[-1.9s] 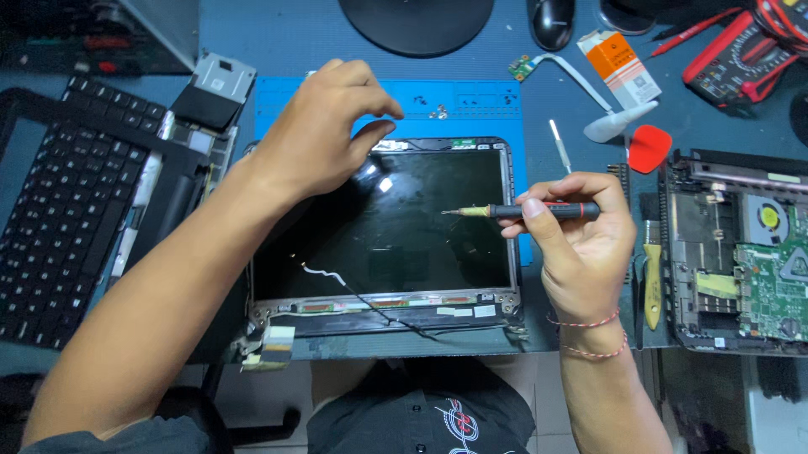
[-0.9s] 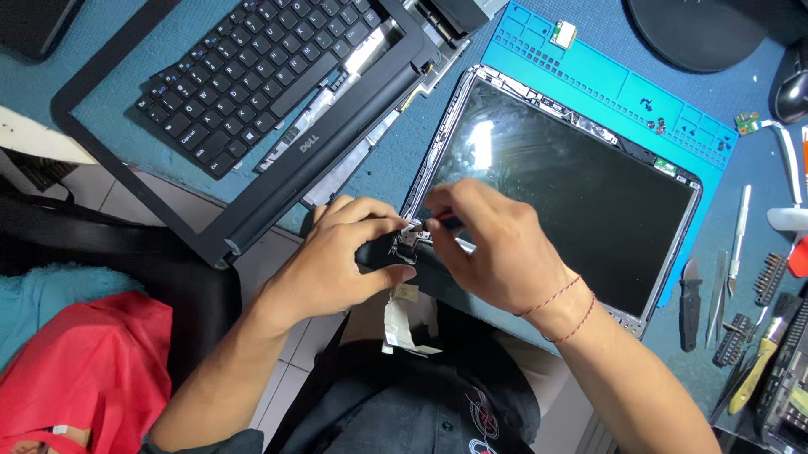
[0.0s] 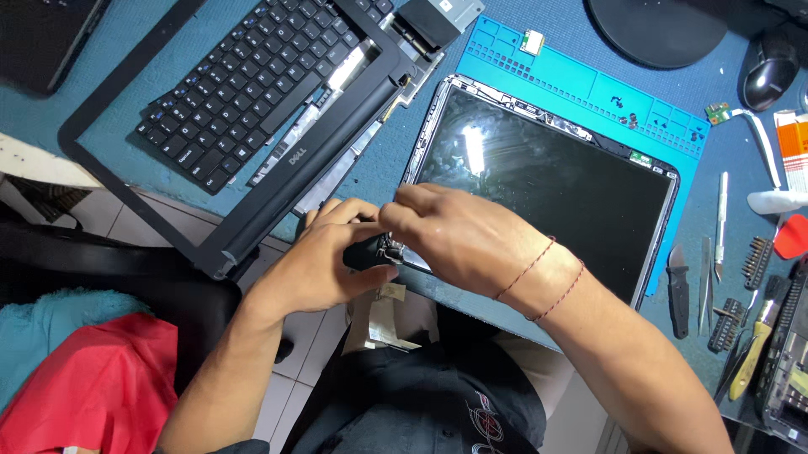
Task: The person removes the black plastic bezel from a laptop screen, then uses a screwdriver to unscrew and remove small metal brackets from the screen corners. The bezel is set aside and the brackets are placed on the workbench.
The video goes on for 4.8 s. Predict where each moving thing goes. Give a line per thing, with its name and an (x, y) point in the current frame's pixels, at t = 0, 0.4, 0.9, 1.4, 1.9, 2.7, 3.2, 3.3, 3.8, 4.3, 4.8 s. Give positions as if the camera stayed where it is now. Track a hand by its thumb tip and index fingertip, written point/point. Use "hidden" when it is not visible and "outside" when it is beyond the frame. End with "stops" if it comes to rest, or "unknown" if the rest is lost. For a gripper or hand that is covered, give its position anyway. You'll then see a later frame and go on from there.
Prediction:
black and red precision screwdriver: hidden hidden hidden hidden hidden hidden hidden hidden (452, 209) (631, 232) (685, 243)
small silver screw: hidden hidden hidden hidden hidden hidden hidden hidden hidden (559, 223) (696, 214)
left hand: (396, 272)/(407, 237) (396, 272)/(407, 231) (394, 276)/(385, 194) (394, 275)/(387, 199) (402, 270)/(393, 228) (397, 270)/(401, 229) (400, 272)/(404, 225) (399, 270)/(398, 233) (398, 247)/(399, 206) (596, 244)/(608, 211) (684, 217)/(699, 213)
right hand: (405, 235)/(388, 227) (401, 236)/(390, 224) (405, 236)/(375, 220) (406, 241)/(385, 232) (387, 232)/(393, 228) (412, 236)/(383, 227) (386, 223)/(403, 223) (413, 239)/(390, 232) (444, 208)/(451, 198) (669, 220)/(665, 227) (724, 240)/(710, 242)

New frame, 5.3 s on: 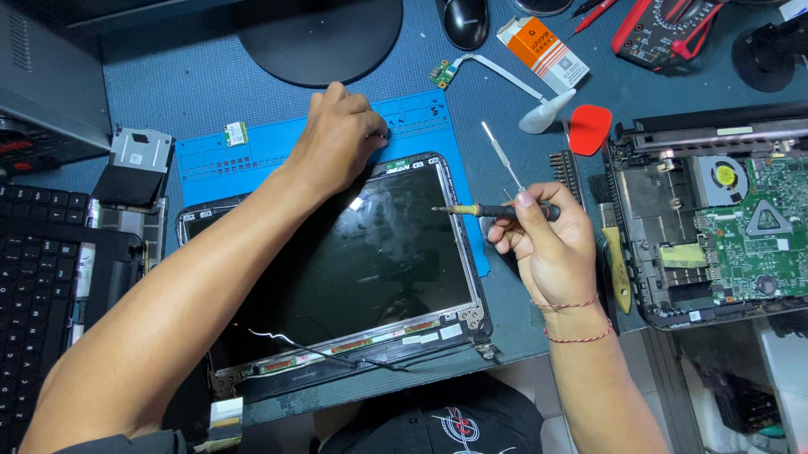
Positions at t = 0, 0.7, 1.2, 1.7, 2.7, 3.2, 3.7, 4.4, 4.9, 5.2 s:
black and red precision screwdriver: (495, 211) (409, 270) (218, 380) (185, 412) hidden hidden hidden hidden hidden hidden
left hand: (381, 142)/(380, 135) (207, 263)/(216, 247) (222, 435)/(207, 382) (215, 439)/(196, 389) (194, 452)/(173, 400) outside/(184, 397) (201, 449)/(190, 409) (213, 442)/(196, 400) (210, 444)/(200, 399) (211, 445)/(202, 403)
right hand: (521, 194)/(522, 197) (418, 258)/(436, 247) (228, 373)/(224, 365) (197, 401)/(178, 407) (165, 424)/(185, 417) (165, 446)/(162, 442) (162, 448)/(160, 425) (185, 435)/(165, 436) (190, 434)/(161, 439) (185, 428)/(145, 440)

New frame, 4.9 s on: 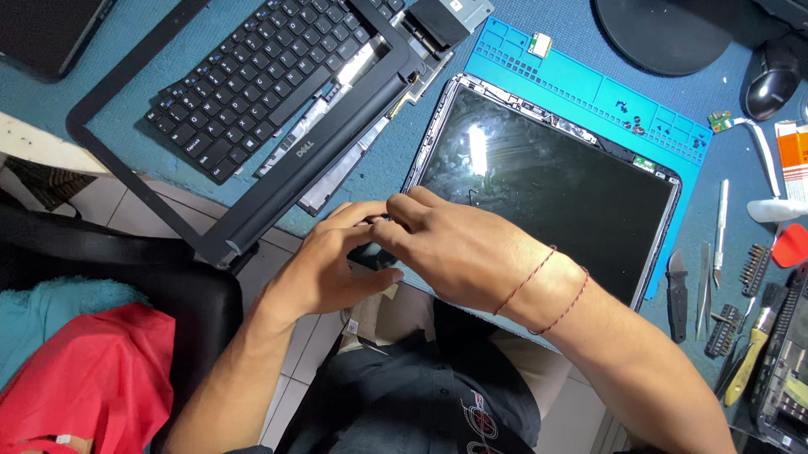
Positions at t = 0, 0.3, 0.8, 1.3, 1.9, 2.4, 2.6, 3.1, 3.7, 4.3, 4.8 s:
black and red precision screwdriver: hidden hidden hidden hidden hidden hidden hidden hidden (596, 222) (678, 285) (712, 263)
small silver screw: hidden hidden hidden hidden hidden hidden hidden hidden (520, 223) (659, 277) (707, 223)
left hand: (394, 273)/(406, 233) (397, 274)/(404, 237) (397, 275)/(404, 239) (397, 270)/(403, 226) (396, 273)/(408, 227) (398, 272)/(406, 228) (398, 274)/(408, 227) (399, 272)/(408, 231) (440, 244)/(447, 213) (714, 296)/(714, 284) (699, 228)/(704, 220)
right hand: (407, 254)/(387, 240) (412, 246)/(375, 232) (414, 242)/(368, 230) (398, 243)/(394, 225) (408, 226)/(393, 224) (403, 232)/(401, 222) (399, 225)/(404, 223) (388, 224)/(410, 222) (630, 202)/(633, 215) (712, 276)/(703, 284) (753, 268)/(744, 269)

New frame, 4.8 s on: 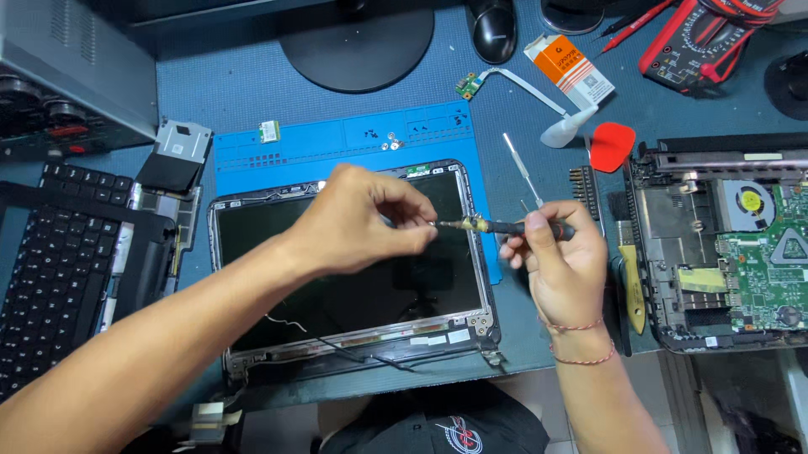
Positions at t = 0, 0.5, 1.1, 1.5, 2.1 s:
black and red precision screwdriver: (505, 227) (499, 236) (547, 281) (533, 314) (522, 309)
left hand: (428, 232)/(430, 222) (393, 144)/(393, 143) (388, 147)/(394, 134) (340, 329)/(337, 317) (476, 365)/(460, 333)
right hand: (534, 214)/(536, 215) (517, 228)/(523, 229) (554, 283)/(570, 288) (532, 319)/(544, 340) (519, 307)/(531, 325)

